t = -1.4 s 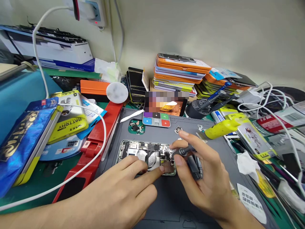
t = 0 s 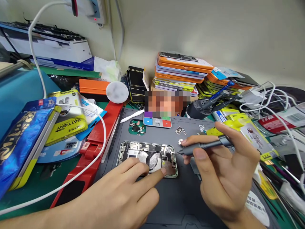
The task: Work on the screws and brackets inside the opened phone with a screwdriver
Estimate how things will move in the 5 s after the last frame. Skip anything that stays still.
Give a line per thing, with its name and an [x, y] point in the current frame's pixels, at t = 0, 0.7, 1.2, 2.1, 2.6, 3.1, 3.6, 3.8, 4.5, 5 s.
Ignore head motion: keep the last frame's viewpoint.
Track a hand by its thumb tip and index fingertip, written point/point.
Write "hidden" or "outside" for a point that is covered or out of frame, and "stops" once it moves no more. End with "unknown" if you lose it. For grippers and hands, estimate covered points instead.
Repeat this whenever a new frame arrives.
gray precision screwdriver: [205, 146] [206, 144] [196, 145] [183, 152] [181, 153] [180, 153] [178, 160] [177, 159] [209, 148] [206, 159]
left hand: [154, 196]/[147, 198] [151, 194]/[147, 198] [154, 195]/[149, 197] [154, 192]/[146, 198] [154, 198]/[145, 202] [156, 194]/[150, 197] [154, 187]/[142, 205] [163, 185]/[144, 200] [163, 166]/[154, 178] [162, 168]/[160, 174]
right hand: [194, 151]/[220, 125] [206, 145]/[223, 118] [192, 147]/[207, 123] [176, 157]/[185, 132] [174, 160]/[182, 136] [188, 163]/[187, 134] [192, 163]/[179, 142] [185, 165]/[176, 144] [215, 152]/[228, 122] [207, 165]/[228, 131]

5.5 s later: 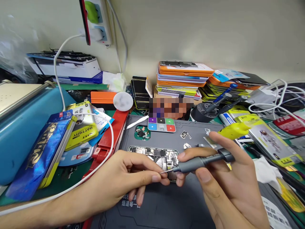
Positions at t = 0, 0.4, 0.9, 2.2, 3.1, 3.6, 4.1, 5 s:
gray precision screwdriver: [201, 162] [201, 163] [197, 162] [213, 144] [201, 155] [196, 158] [193, 159] [188, 161]
left hand: [164, 175]/[166, 183] [165, 175]/[168, 182] [164, 177]/[169, 184] [159, 174]/[168, 177] [167, 204]/[174, 188] [162, 201]/[175, 185] [163, 202]/[174, 186] [162, 200]/[172, 186]
right hand: [205, 166]/[213, 135] [204, 166]/[214, 136] [203, 165]/[207, 133] [221, 144]/[229, 116] [193, 163]/[206, 138] [191, 167]/[196, 141] [186, 169]/[190, 142] [194, 165]/[189, 142]

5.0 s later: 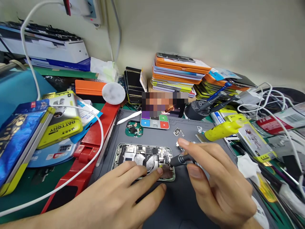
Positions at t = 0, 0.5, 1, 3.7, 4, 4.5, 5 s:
opened phone: [144, 162] [144, 162] [144, 162] [154, 184] [159, 188] [158, 182] [155, 172]
gray precision screwdriver: [182, 159] [181, 162] [179, 159] [214, 172] [208, 168] [215, 168] [185, 150]
left hand: [152, 199]/[164, 184] [151, 200]/[163, 186] [150, 202]/[164, 185] [159, 220]/[171, 182] [143, 228]/[176, 217] outside/[185, 213] [163, 221]/[171, 197]
right hand: [188, 163]/[186, 140] [187, 164]/[180, 143] [183, 162]/[176, 142] outside/[248, 213] [207, 153]/[212, 159] [210, 147]/[210, 151] [187, 138]/[179, 121]

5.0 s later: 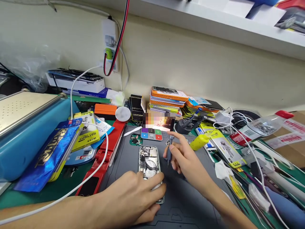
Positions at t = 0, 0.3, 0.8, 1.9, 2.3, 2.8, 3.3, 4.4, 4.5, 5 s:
opened phone: [151, 173] [150, 174] [138, 167] [139, 167] [140, 171] stops
gray precision screwdriver: [170, 151] [171, 151] [173, 150] [183, 148] [187, 154] [176, 150] stops
gray precision screwdriver: [178, 169] [178, 169] [178, 169] [178, 169] [178, 169] [176, 167] [178, 156] [174, 156] [174, 156] [181, 165]
left hand: [157, 207]/[162, 190] [155, 211]/[169, 189] [158, 197]/[146, 192] [141, 175]/[156, 172] [143, 180]/[156, 178] [157, 195]/[156, 178] [156, 191]/[155, 188] outside/[147, 221] outside/[145, 221] [156, 194]/[156, 185]
right hand: [170, 143]/[166, 133] [173, 153]/[168, 138] [170, 158]/[171, 139] [182, 144]/[183, 130] [182, 145]/[175, 136] [171, 152]/[171, 153] [177, 153]/[175, 152] [169, 159]/[167, 144] [169, 158]/[168, 144] [177, 165]/[181, 147]

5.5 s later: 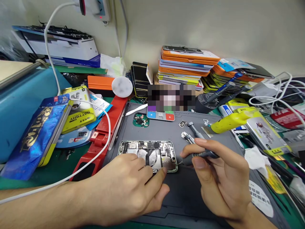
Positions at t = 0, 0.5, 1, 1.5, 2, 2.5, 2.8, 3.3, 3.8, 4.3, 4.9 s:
gray precision screwdriver: [198, 134] [198, 134] [198, 134] [198, 134] [198, 134] [193, 131] [197, 130] [213, 128] [208, 128] [223, 132] [228, 142]
gray precision screwdriver: [198, 157] [194, 157] [193, 165] [191, 161] [194, 165] [187, 153] stops
left hand: [165, 185]/[168, 168] [166, 186]/[167, 169] [166, 188]/[166, 172] [166, 186]/[167, 169] [167, 191]/[168, 176] [165, 184]/[167, 169] [166, 185]/[168, 170] [167, 188]/[169, 172] [167, 184]/[164, 176] [162, 173]/[162, 165] [160, 173]/[159, 154]
right hand: [195, 159]/[195, 140] [189, 159]/[188, 144] [193, 166]/[186, 155] [205, 171]/[205, 142] [198, 170]/[189, 148] [190, 136]/[187, 122] [193, 132]/[191, 123] [203, 126]/[204, 122] [200, 131]/[200, 112] [209, 136]/[233, 111] [222, 141]/[244, 113]

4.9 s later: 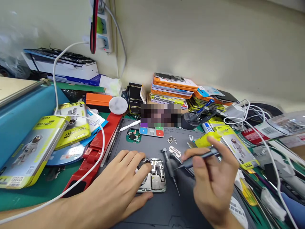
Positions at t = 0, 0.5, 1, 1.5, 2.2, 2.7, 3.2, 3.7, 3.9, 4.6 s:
gray precision screwdriver: [199, 158] [186, 129] [195, 135] [190, 143] [171, 171] [169, 171] [169, 172] [169, 173] [168, 173] [162, 177]
left hand: [149, 188]/[149, 169] [150, 188]/[150, 168] [151, 188]/[151, 166] [151, 186]/[151, 169] [145, 175]/[150, 169] [143, 172]/[145, 174] [143, 172]/[145, 174] [143, 172]/[145, 174] [143, 172]/[145, 174] [144, 176]/[150, 175]
right hand: [197, 156]/[208, 136] [171, 126]/[171, 118] [192, 128]/[191, 117] [183, 143]/[184, 128] [166, 175]/[174, 159] [165, 174]/[169, 158] [166, 176]/[170, 159] [167, 177]/[171, 162] [167, 177]/[170, 162] [172, 185]/[161, 165]

